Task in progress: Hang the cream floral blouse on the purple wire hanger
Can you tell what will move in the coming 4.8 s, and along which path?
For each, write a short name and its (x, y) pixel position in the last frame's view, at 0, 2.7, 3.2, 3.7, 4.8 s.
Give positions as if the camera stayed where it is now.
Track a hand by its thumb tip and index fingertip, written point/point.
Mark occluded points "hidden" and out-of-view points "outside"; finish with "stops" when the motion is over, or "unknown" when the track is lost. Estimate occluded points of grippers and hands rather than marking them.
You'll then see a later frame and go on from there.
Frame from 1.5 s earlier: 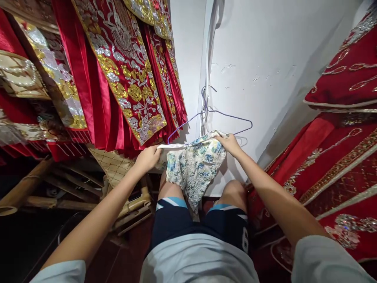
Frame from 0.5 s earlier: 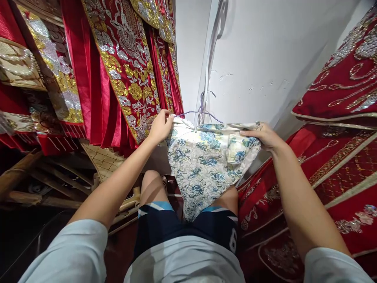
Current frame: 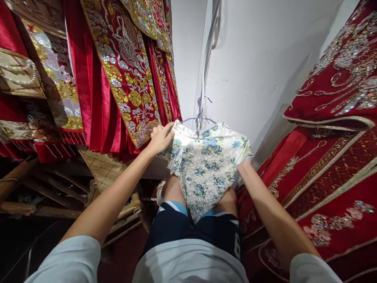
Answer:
cream floral blouse: (205, 165) (193, 159) (198, 152) (197, 159) (201, 171)
left hand: (173, 132)/(175, 125) (173, 192)/(178, 193) (197, 175)/(199, 175) (202, 174)/(202, 173) (169, 155)/(172, 158)
right hand: (244, 137)/(237, 138) (195, 163)/(198, 168) (198, 164)/(199, 170) (206, 131)/(205, 135) (204, 169)/(205, 176)

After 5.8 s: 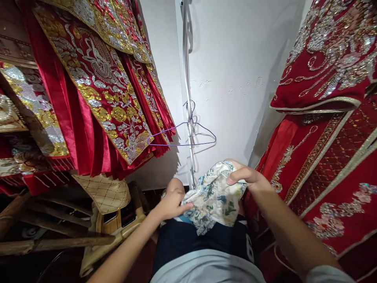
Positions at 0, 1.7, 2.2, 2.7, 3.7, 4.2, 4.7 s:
cream floral blouse: (215, 197) (199, 173) (201, 168) (202, 164) (165, 203) (178, 182) (185, 170)
left hand: (194, 205)/(185, 205) (172, 133)/(167, 138) (160, 142)/(162, 141) (153, 135)/(147, 123) unknown
right hand: (227, 180)/(224, 176) (230, 139)/(230, 141) unknown

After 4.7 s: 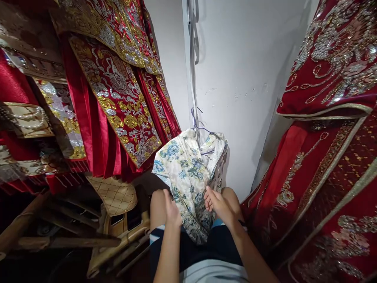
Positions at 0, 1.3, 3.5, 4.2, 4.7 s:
cream floral blouse: (191, 175) (200, 171) (202, 210) (195, 195) (195, 181)
right hand: (205, 186)/(204, 199) (198, 151)/(202, 156) (197, 189)/(195, 192) (208, 158)/(202, 149) (209, 151)/(211, 152)

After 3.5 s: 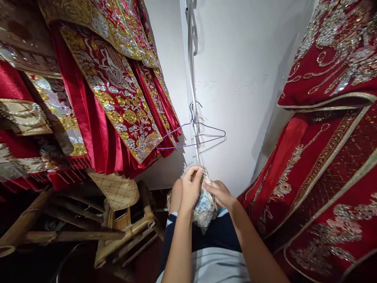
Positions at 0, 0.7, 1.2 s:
cream floral blouse: (204, 204) (196, 190) (196, 177)
left hand: (204, 170)/(205, 174) (169, 190)/(164, 186) (166, 158)/(169, 164)
right hand: (198, 184)/(197, 188) (208, 154)/(202, 145) (210, 147)/(212, 148)

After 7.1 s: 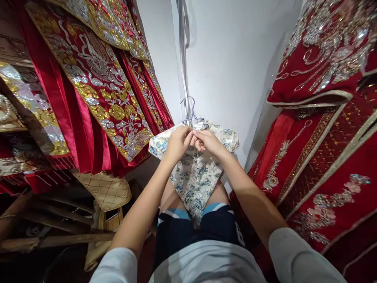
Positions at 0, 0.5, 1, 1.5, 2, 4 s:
cream floral blouse: (194, 169) (190, 157) (198, 196) (208, 194) (188, 180) (197, 162)
left hand: (193, 133)/(195, 132) (147, 137)/(150, 138) (194, 173)/(196, 175) (196, 197)/(199, 198) (158, 178)/(154, 184) (158, 137)/(158, 142)
right hand: (191, 129)/(192, 145) (196, 163)/(197, 175) (207, 168)/(205, 176) (207, 178)/(201, 173) (199, 144)/(195, 140) unknown

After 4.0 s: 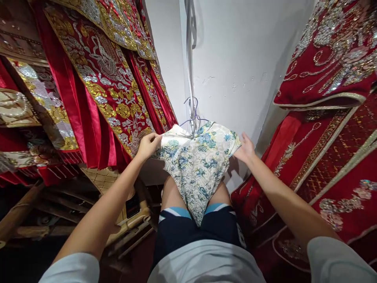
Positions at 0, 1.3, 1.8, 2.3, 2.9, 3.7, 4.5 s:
cream floral blouse: (199, 161) hidden (188, 158) (198, 171) (188, 167) (192, 162) (189, 157)

